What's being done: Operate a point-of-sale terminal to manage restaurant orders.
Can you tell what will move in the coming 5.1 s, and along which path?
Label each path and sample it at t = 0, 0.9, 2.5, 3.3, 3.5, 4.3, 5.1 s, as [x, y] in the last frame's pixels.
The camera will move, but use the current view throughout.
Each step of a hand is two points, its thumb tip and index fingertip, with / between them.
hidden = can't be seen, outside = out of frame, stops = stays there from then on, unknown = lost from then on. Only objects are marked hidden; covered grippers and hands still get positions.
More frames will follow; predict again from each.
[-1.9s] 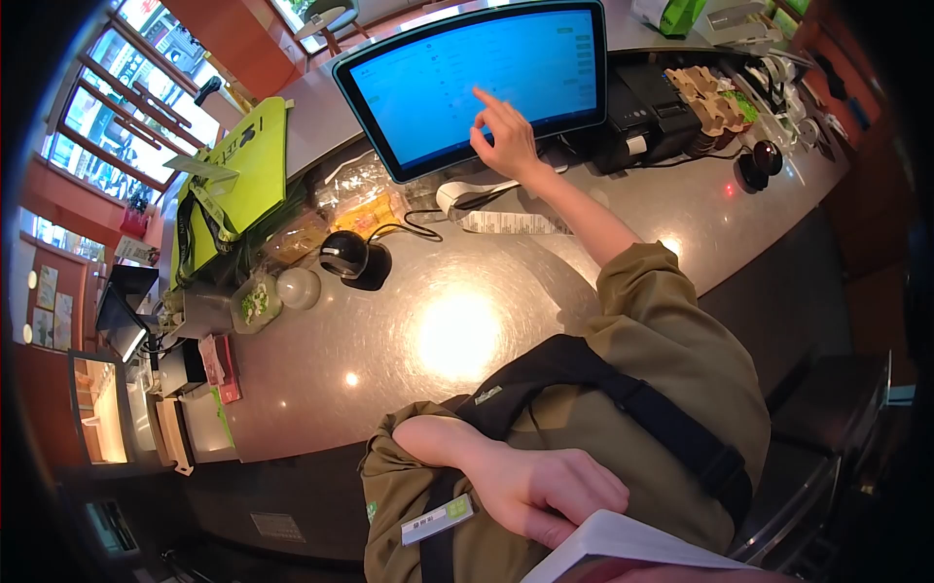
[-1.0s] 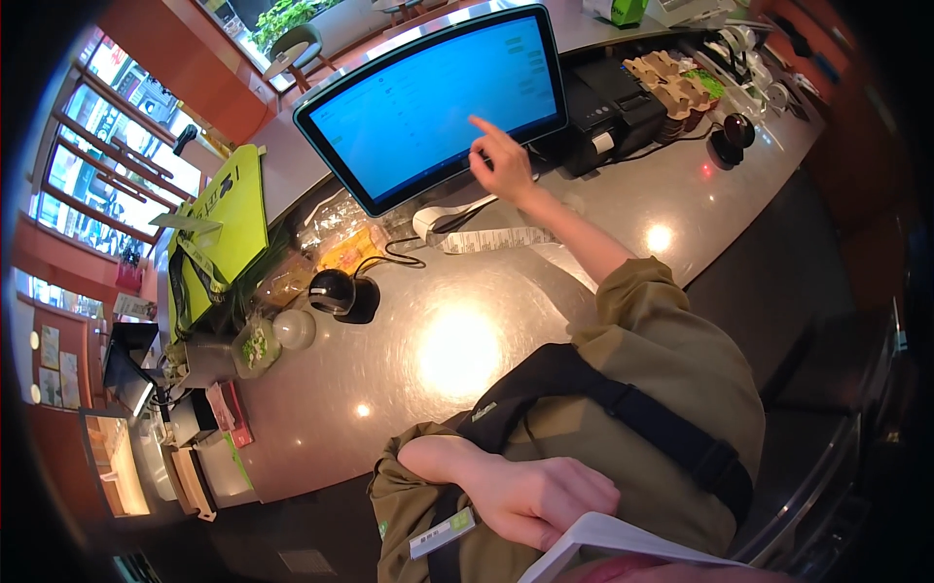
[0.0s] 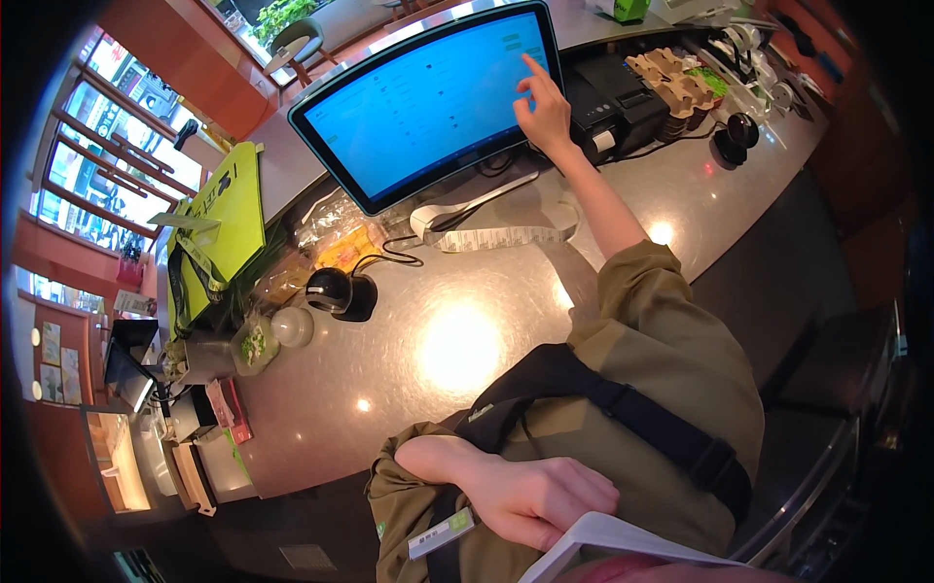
right hand: [521, 97]/[523, 93] [518, 108]/[522, 103] [517, 109]/[522, 108] [519, 141]/[524, 140] [519, 138]/[524, 137] [519, 134]/[525, 132] [455, 178]/[459, 172]

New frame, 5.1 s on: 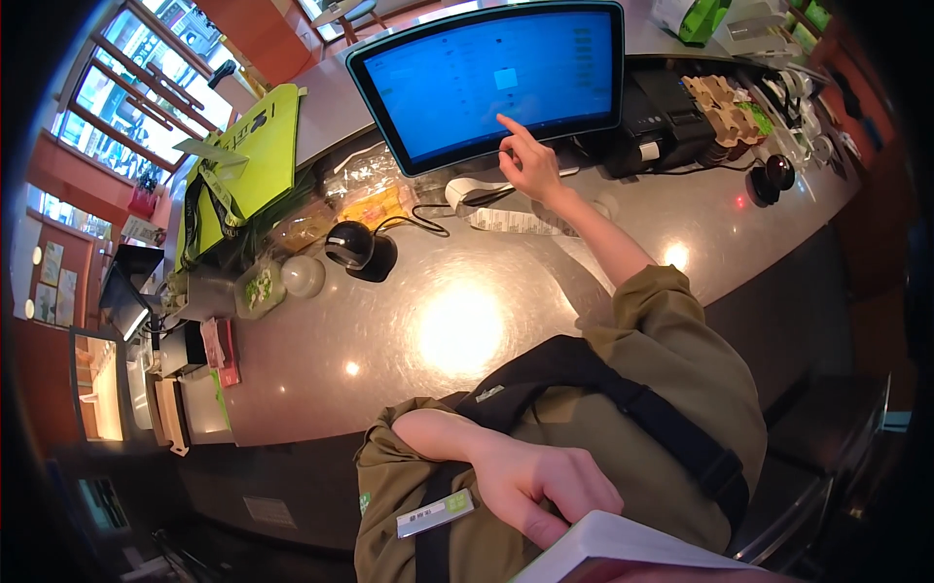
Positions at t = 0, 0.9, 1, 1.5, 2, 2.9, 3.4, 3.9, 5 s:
left hand: [554, 553]/[547, 539] [555, 562]/[545, 539] [556, 561]/[549, 537] [562, 561]/[553, 540] [551, 562]/[546, 539] [565, 558]/[556, 539] [566, 553]/[559, 538] [555, 528]/[571, 534] [561, 534]/[572, 542]
right hand: [503, 156]/[508, 151] [582, 101]/[586, 100] [579, 108]/[583, 107] [511, 150]/[517, 150] [497, 147]/[504, 148] [570, 71]/[580, 75] [561, 103]/[567, 106] [501, 159]/[506, 157] [516, 159]/[523, 160]

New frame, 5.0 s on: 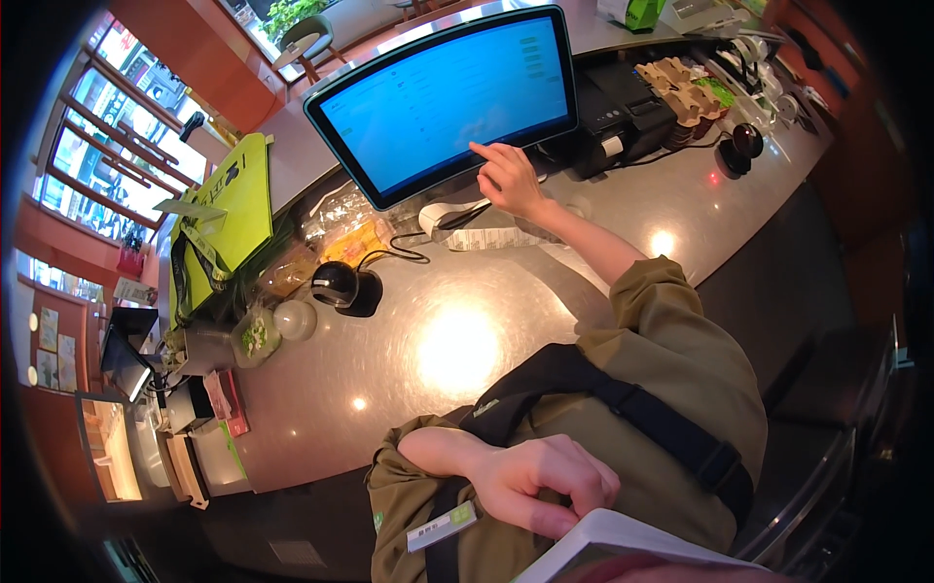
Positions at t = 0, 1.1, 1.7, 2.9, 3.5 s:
right hand: [482, 177]/[489, 177] [493, 156]/[497, 154] [471, 161]/[475, 159] [467, 163]/[473, 163] [451, 134]/[456, 131]

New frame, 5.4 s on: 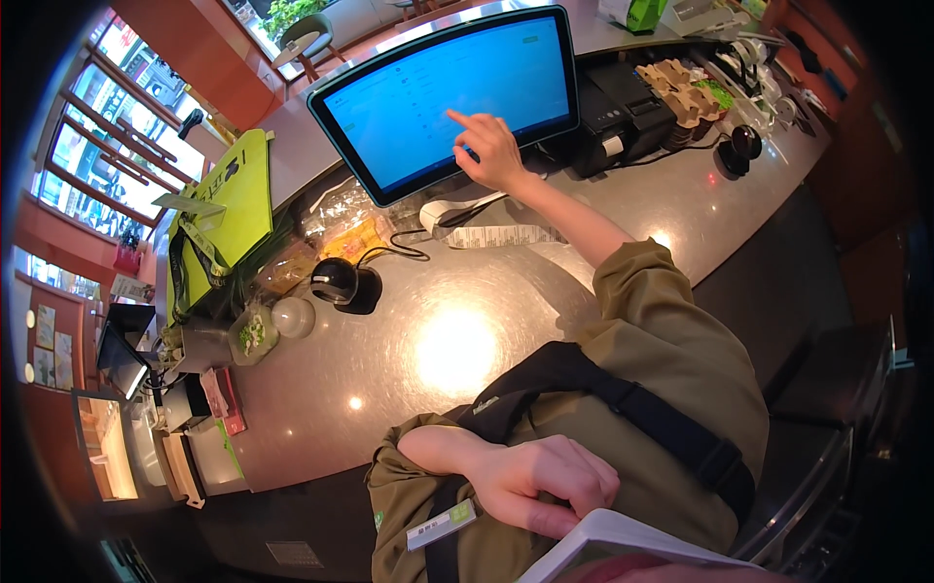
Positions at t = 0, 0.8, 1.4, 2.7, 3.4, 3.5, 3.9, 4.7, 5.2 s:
right hand: [458, 152]/[464, 150] [454, 155]/[460, 153] [457, 155]/[460, 152] [456, 161]/[463, 161] [524, 104]/[529, 104] [525, 100]/[532, 101] [532, 112]/[537, 114] stops

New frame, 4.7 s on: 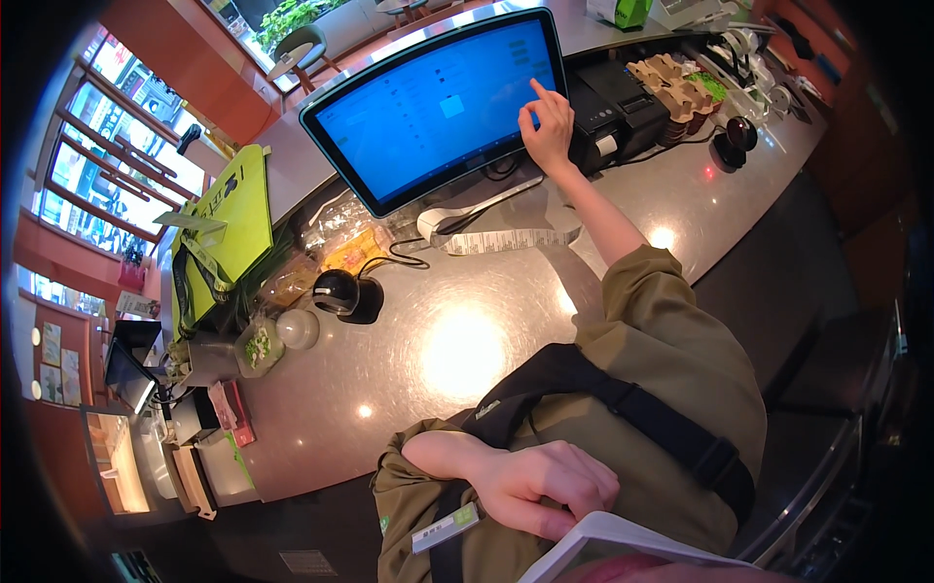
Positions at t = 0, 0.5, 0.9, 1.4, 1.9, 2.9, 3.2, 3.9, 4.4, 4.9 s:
left hand: [564, 535]/[584, 541] [565, 531]/[585, 540] [564, 549]/[579, 545] [556, 554]/[571, 547] [556, 548]/[575, 549] [561, 545]/[581, 552] [566, 542]/[582, 549] [562, 543]/[583, 550] [555, 546]/[580, 553] unknown
right hand: [522, 112]/[527, 113] [521, 111]/[526, 111] [509, 138]/[512, 139] [460, 167]/[463, 165] [453, 169]/[456, 168] [485, 173]/[487, 170] [501, 159]/[504, 157] [514, 142]/[519, 145] [463, 177]/[469, 177] [457, 169]/[465, 168]

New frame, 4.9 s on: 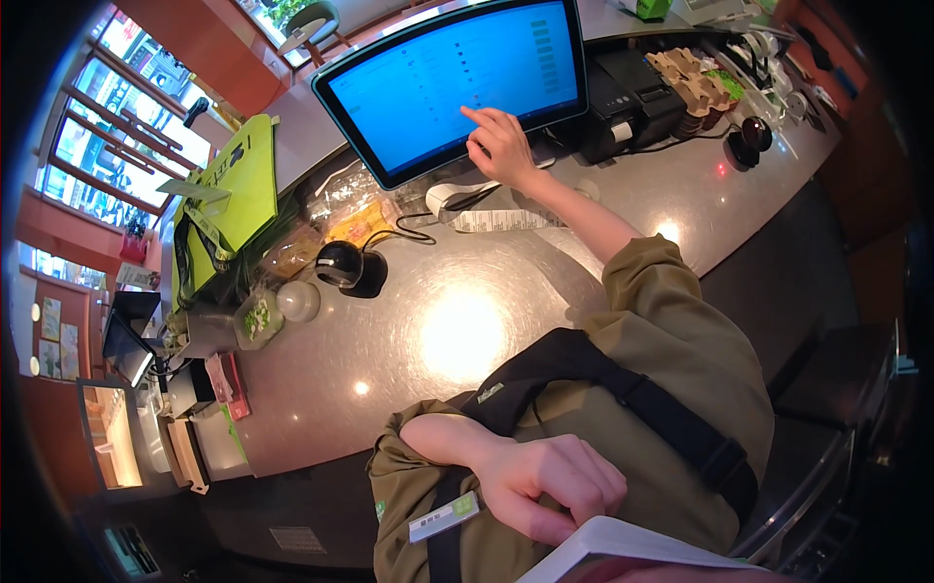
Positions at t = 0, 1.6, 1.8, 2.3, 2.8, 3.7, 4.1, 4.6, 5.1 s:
right hand: [470, 144]/[478, 144] [468, 125]/[472, 124] [460, 118]/[465, 115] [443, 99]/[449, 98] [491, 112]/[497, 112] [504, 84]/[510, 86] [454, 108]/[463, 108] [460, 118]/[469, 118] [454, 121]/[464, 122]

